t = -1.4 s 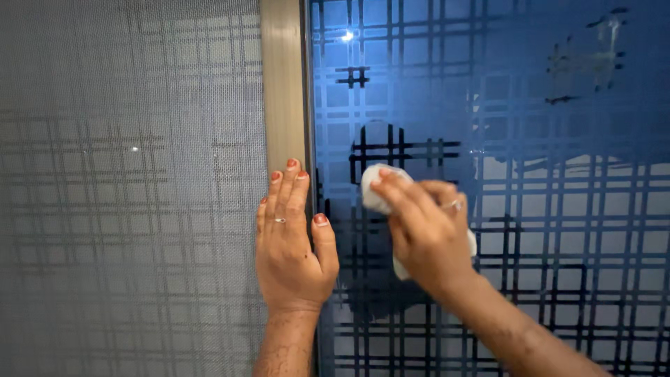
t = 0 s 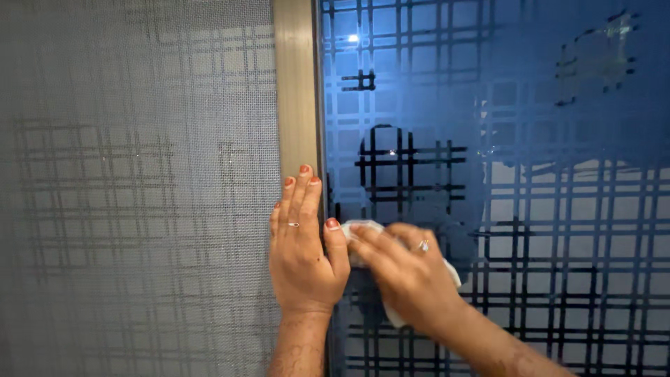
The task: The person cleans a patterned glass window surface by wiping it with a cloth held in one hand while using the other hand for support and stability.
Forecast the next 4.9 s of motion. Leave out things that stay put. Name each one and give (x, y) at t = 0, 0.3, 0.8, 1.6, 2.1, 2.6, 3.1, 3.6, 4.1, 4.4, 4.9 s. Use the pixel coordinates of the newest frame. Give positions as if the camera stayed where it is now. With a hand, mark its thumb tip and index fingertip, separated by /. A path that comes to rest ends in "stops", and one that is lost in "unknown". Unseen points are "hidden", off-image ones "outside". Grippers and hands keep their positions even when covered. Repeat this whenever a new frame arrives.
white cloth: (379, 256) (406, 113) (391, 230) (407, 169) (399, 195) (389, 191) (380, 233) (382, 185) (377, 291) (372, 159) (374, 268)
right hand: (378, 256)/(354, 231) (407, 117)/(398, 76) (392, 238)/(379, 205) (411, 181)/(404, 145) (399, 194)/(384, 165) (389, 197)/(370, 167) (376, 234)/(356, 209) (377, 193)/(360, 162) (365, 299)/(345, 280) (366, 163)/(345, 133) (357, 284)/(342, 257)

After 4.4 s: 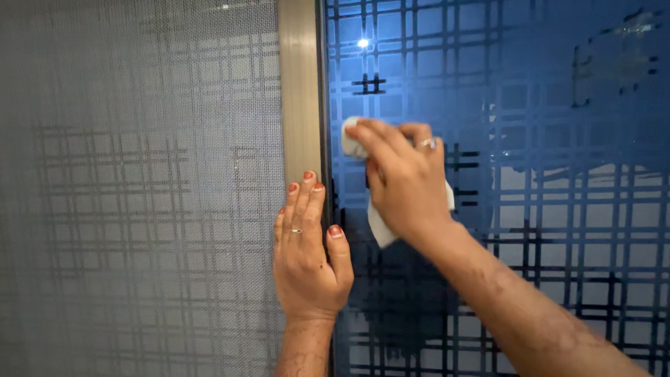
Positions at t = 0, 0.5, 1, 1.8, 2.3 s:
white cloth: (377, 162) (379, 272) (379, 200) (384, 282) (388, 156)
right hand: (371, 166)/(349, 136) (362, 288)/(347, 261) (377, 203)/(352, 181) (368, 290)/(347, 266) (382, 159)/(361, 131)

